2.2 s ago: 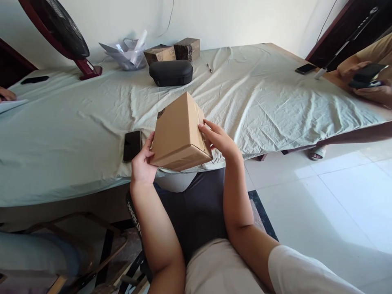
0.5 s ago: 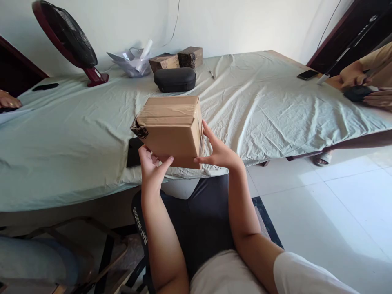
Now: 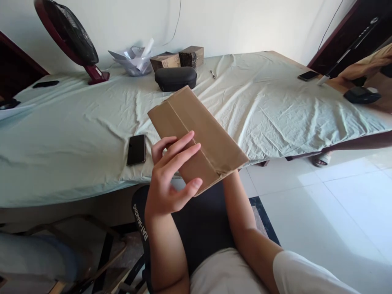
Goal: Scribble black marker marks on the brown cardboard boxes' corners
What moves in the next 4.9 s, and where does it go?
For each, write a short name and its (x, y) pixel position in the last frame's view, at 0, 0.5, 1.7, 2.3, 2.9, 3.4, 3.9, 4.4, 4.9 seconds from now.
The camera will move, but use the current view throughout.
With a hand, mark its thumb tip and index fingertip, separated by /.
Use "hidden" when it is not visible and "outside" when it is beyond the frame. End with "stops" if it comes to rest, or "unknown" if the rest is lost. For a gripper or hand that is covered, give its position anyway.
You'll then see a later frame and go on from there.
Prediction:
brown cardboard box with scribbled corner: (197, 139) (195, 133) (184, 135) (164, 149) (168, 147) stops
black marker pen: hidden hidden hidden (196, 131) (196, 128) (196, 123) (200, 126) (203, 128) (207, 131)
black marker cap: hidden hidden hidden (190, 128) (194, 126) (193, 120) hidden hidden hidden
left hand: (200, 177)/(201, 146) (202, 159)/(191, 131) (174, 147)/(167, 135) (156, 157)/(133, 135) (159, 155)/(143, 135) (159, 155)/(146, 136) (158, 154)/(145, 136) (159, 154)/(147, 136) (157, 155)/(147, 138)

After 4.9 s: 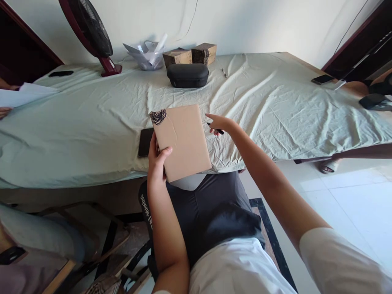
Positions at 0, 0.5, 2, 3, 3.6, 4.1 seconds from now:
black marker pen: (216, 129) (226, 81) (186, 121) (189, 112) (199, 99) (218, 109)
left hand: (171, 148)/(161, 131) (175, 146)/(164, 130) (177, 144)/(164, 130) (180, 145)/(161, 129) (178, 145)/(162, 129) (171, 146)/(154, 130)
right hand: (211, 127)/(206, 121) (215, 77)/(207, 81) (172, 120)/(171, 121) (156, 99)/(178, 118) (178, 80)/(185, 100) (211, 105)/(210, 104)

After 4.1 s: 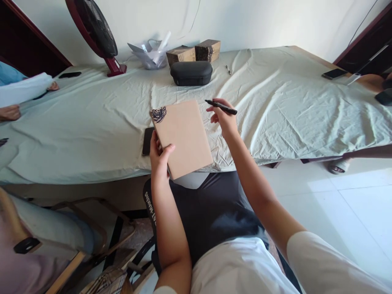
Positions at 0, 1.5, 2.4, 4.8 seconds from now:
brown cardboard box with scribbled corner: (182, 138) (153, 142) (154, 142) (192, 130)
black marker pen: (222, 107) (206, 123) (203, 124) (231, 123)
left hand: (173, 145)/(157, 129) (145, 152)/(134, 138) (146, 151)/(134, 138) (146, 141)/(138, 143)
right hand: (214, 102)/(213, 102) (205, 121)/(202, 115) (194, 127)/(192, 120) (205, 147)/(215, 113)

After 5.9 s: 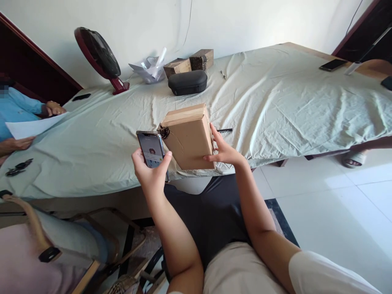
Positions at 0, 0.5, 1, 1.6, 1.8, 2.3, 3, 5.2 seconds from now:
brown cardboard box with scribbled corner: (188, 138) (191, 140) (193, 142) (179, 147) (179, 149) (180, 145) (183, 142) (192, 136)
black smartphone: (153, 154) (160, 147) (156, 149) stops
left hand: (169, 152)/(149, 148) (170, 148)/(159, 148) (171, 150)/(178, 144) (164, 159)/(167, 149) (164, 159)/(165, 149) (166, 155)/(167, 145) (163, 153)/(167, 145) (190, 155)/(185, 133)

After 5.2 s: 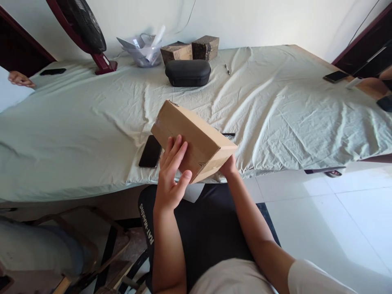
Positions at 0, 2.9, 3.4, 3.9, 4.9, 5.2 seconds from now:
brown cardboard box with scribbled corner: (194, 142) (188, 144) (193, 145) (196, 140) (189, 150) (191, 152)
black marker pen: (227, 135) (227, 135) (227, 135) (227, 135) (217, 134) (222, 135)
left hand: (192, 171)/(187, 142) (166, 165)/(162, 160) (173, 163)/(169, 163) (186, 177)/(166, 153) (175, 163)/(161, 140) (176, 165)/(164, 141)

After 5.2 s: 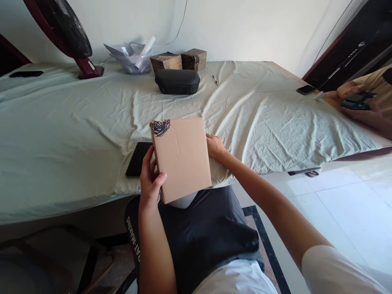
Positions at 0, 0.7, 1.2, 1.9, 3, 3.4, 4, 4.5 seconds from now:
brown cardboard box with scribbled corner: (181, 158) (176, 161) (170, 161) (164, 160) (150, 155) (153, 155) (156, 160) (151, 160)
black marker pen: (211, 141) (223, 143) (209, 138) (211, 132) (196, 134) (203, 129) (214, 146) (199, 185)
left hand: (166, 173)/(153, 148) (164, 177)/(147, 149) (164, 178)/(143, 150) (162, 178)/(137, 152) (168, 182)/(146, 156) (169, 184)/(150, 157) (168, 190)/(150, 162) (167, 190)/(150, 163)
right hand: (201, 141)/(200, 140) (201, 139)/(202, 139) (203, 138)/(208, 138) (210, 125)/(210, 122) (169, 140)/(173, 148) (173, 134)/(177, 142) (176, 136)/(181, 147) (178, 147)/(176, 157)

